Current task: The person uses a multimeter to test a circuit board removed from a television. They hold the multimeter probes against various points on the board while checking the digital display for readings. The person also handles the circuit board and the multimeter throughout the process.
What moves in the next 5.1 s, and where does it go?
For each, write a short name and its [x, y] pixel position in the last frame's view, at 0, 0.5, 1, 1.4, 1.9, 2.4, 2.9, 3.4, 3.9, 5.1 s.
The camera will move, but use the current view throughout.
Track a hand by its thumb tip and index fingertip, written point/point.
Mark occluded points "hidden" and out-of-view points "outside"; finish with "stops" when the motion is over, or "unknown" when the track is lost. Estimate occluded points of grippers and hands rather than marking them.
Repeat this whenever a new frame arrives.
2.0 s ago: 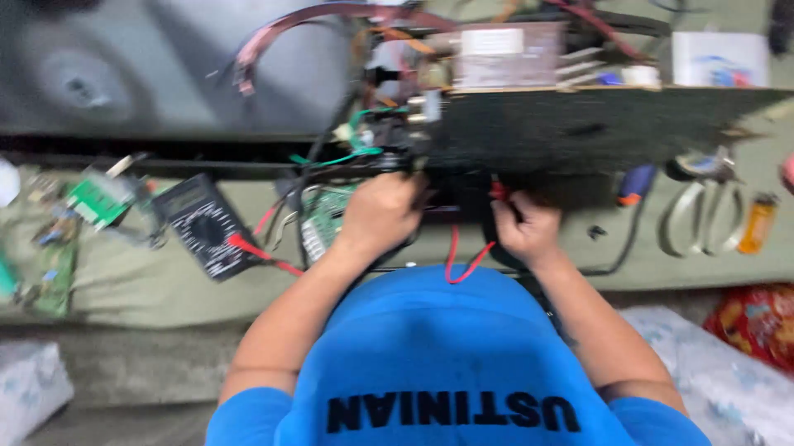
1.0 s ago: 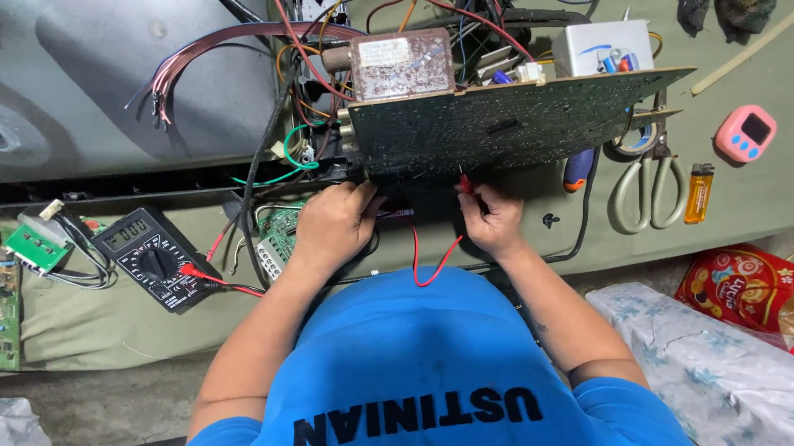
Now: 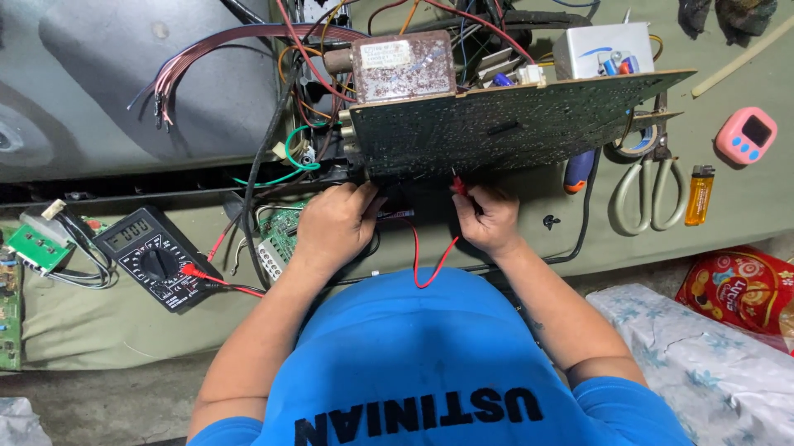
red multimeter probe: [460, 188] [460, 189] [461, 187] [460, 186] [461, 187] [515, 210] [602, 168] [561, 166] [560, 167] [522, 171]
black multimeter probe: [378, 195] [378, 194] [378, 192] [380, 189] [381, 189] [377, 197] [400, 205] [483, 155] [496, 150] [453, 177]
left hand: [380, 203]/[373, 192] [380, 203]/[372, 193] [379, 202]/[371, 190] [377, 205]/[371, 192] [379, 205]/[373, 191] [376, 204]/[372, 195] [381, 221]/[388, 195] [449, 187]/[468, 155] [457, 182]/[480, 155] [439, 192]/[438, 177]
right hand: [456, 192]/[461, 205] [457, 194]/[462, 207] [461, 191]/[465, 201] [460, 191]/[464, 200] [457, 189]/[460, 200] [506, 222]/[529, 198] [578, 180]/[607, 161] [550, 180]/[565, 157] [545, 184]/[557, 162] [525, 180]/[524, 175]

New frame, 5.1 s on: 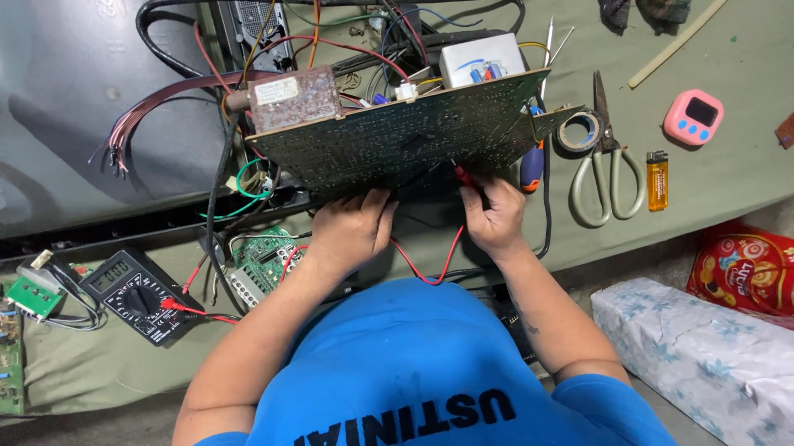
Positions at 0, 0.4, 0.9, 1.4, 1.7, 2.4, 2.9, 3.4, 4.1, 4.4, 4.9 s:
red multimeter probe: [464, 177] [456, 185] [461, 182] [460, 179] [475, 179] [473, 174] [503, 184] [609, 188] [676, 176] [704, 186] [661, 153]
black multimeter probe: [399, 191] [398, 195] [398, 198] [393, 194] [393, 196] [395, 192] [388, 194] [363, 206] [349, 231] [336, 249] [307, 225]
left hand: [388, 206]/[385, 192] [390, 210]/[386, 197] [391, 212]/[386, 199] [382, 208]/[380, 194] [383, 207]/[383, 198] [384, 200]/[380, 192] [381, 209]/[382, 196] [350, 222]/[347, 205] [281, 288]/[329, 245] [259, 300]/[320, 252] [284, 266]/[287, 232]
right hand: [467, 185]/[468, 181] [460, 192]/[459, 190] [461, 189]/[462, 193] [461, 187]/[465, 188] [472, 187]/[475, 184] [474, 185]/[465, 192] [502, 199]/[505, 197] [575, 224]/[616, 175] [637, 204]/[671, 175] [702, 202]/[697, 166] [678, 151]/[649, 140]

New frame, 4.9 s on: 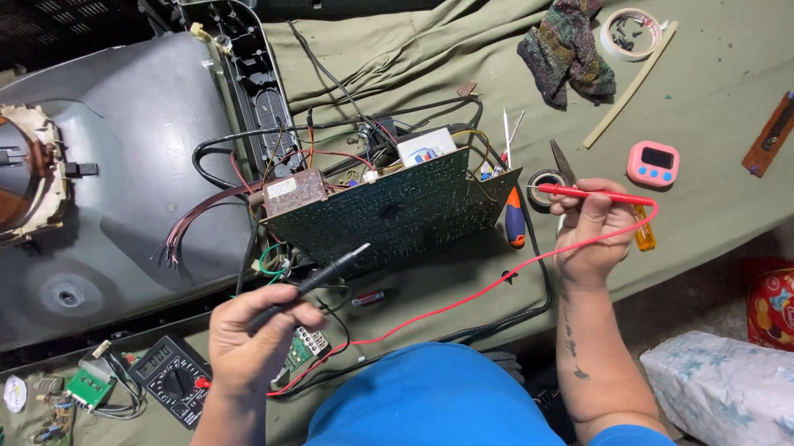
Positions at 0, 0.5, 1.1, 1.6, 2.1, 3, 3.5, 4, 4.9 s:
red multimeter probe: [594, 196] [580, 199] [552, 201] [534, 162] [527, 149] [533, 140] [533, 140] [527, 136] [525, 135]
black multimeter probe: [308, 285] [260, 288] [237, 264] [228, 263] [236, 270] [237, 248] [233, 244] [226, 248] [224, 245]
left hand: [290, 320]/[292, 292] [217, 306]/[236, 288] [198, 271]/[207, 258] [221, 273]/[193, 247] [247, 268]/[254, 255] [271, 237]/[261, 229] [265, 237]/[257, 227] [259, 240]/[242, 233] [260, 238]/[242, 230]
right hand: [604, 193]/[584, 188] [591, 191]/[577, 194] [543, 200]/[535, 189] [526, 162]/[514, 155] [516, 148]/[503, 145] [525, 137]/[518, 138] [521, 139]/[519, 136] [518, 136]/[513, 136] [515, 136]/[512, 132]

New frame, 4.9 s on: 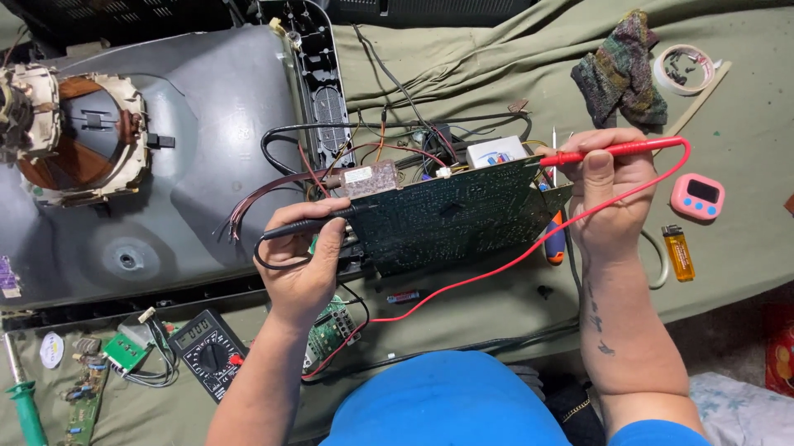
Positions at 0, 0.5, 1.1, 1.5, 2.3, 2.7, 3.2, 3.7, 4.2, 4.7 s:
black multimeter probe: [306, 224] [308, 224] [318, 237] [340, 232] [324, 216] [322, 214] [335, 209] stops
left hand: [338, 222]/[325, 212] [340, 220]/[327, 213] [349, 232]/[341, 221] [363, 224]/[361, 215] [353, 206]/[350, 204] [349, 205]/[341, 199] [354, 206]/[357, 199] [357, 206]/[354, 198] [360, 206]/[356, 203] [361, 209]/[359, 206]

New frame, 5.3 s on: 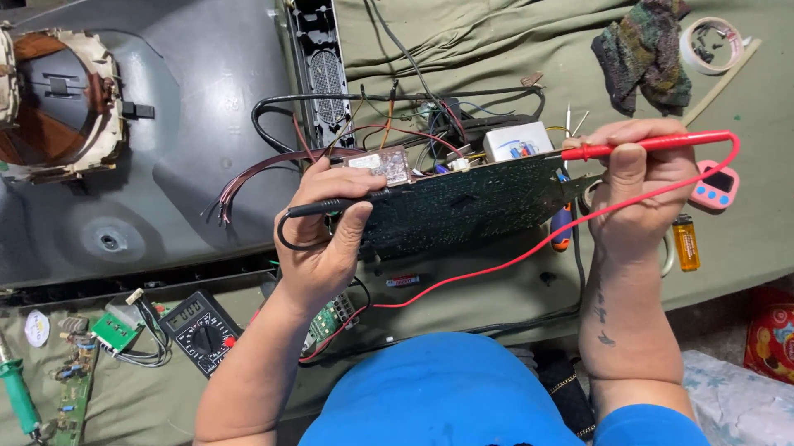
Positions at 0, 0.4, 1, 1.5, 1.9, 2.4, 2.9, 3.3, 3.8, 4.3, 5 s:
red multimeter probe: [639, 145] [638, 143] [636, 153] [631, 151] [624, 151] [615, 150] [552, 221] [515, 264] [510, 240] [490, 244] [503, 241]
black multimeter probe: [335, 206] [332, 206] [334, 205] [334, 205] [334, 205] [341, 204] [357, 187] [350, 190] [350, 195] stops
left hand: [367, 202]/[363, 195] [366, 203]/[361, 196] [366, 204]/[362, 198] [366, 205]/[361, 197] [366, 204]/[363, 199] [372, 201]/[374, 195] [390, 197]/[392, 187] [376, 187]/[377, 181] [376, 189]/[364, 183] [374, 191]/[364, 185] [369, 188]/[361, 181]
right hand: [627, 144]/[618, 139] [628, 143]/[617, 138] [622, 148]/[612, 144] [616, 147]/[607, 143] [609, 147]/[598, 146] [595, 141]/[593, 146] unknown

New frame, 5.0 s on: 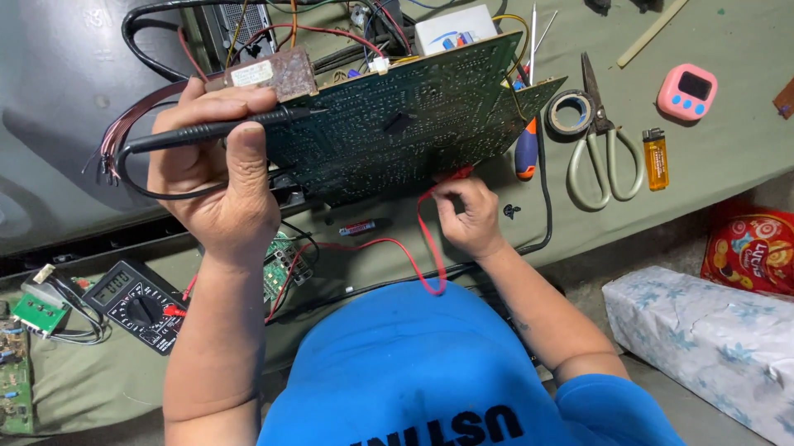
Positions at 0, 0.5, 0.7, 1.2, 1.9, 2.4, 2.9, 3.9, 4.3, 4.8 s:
red multimeter probe: [455, 177] [442, 181] [449, 181] [459, 169] [454, 171] [456, 168] [461, 170] [428, 202] [434, 200] [437, 194]
black multimeter probe: [213, 130] [213, 131] [214, 131] [213, 130] [218, 128] [217, 128] [271, 257] [370, 226] [373, 221] [372, 217]
left hand: [247, 120]/[237, 111] [244, 118]/[234, 112] [245, 118]/[234, 112] [244, 119]/[231, 113] [245, 120]/[232, 113] [246, 117]/[232, 112] [297, 241]/[286, 233] [374, 230]/[374, 207] [376, 228]/[375, 217] [366, 225]/[365, 254]
right hand: [441, 194]/[441, 191] [437, 192]/[453, 183] [439, 188]/[452, 179] [454, 177]/[456, 172] [453, 177]/[453, 172] [454, 175]/[454, 172] [457, 176]/[456, 174] [417, 203]/[418, 212] [422, 199]/[426, 204] [430, 197]/[434, 206]

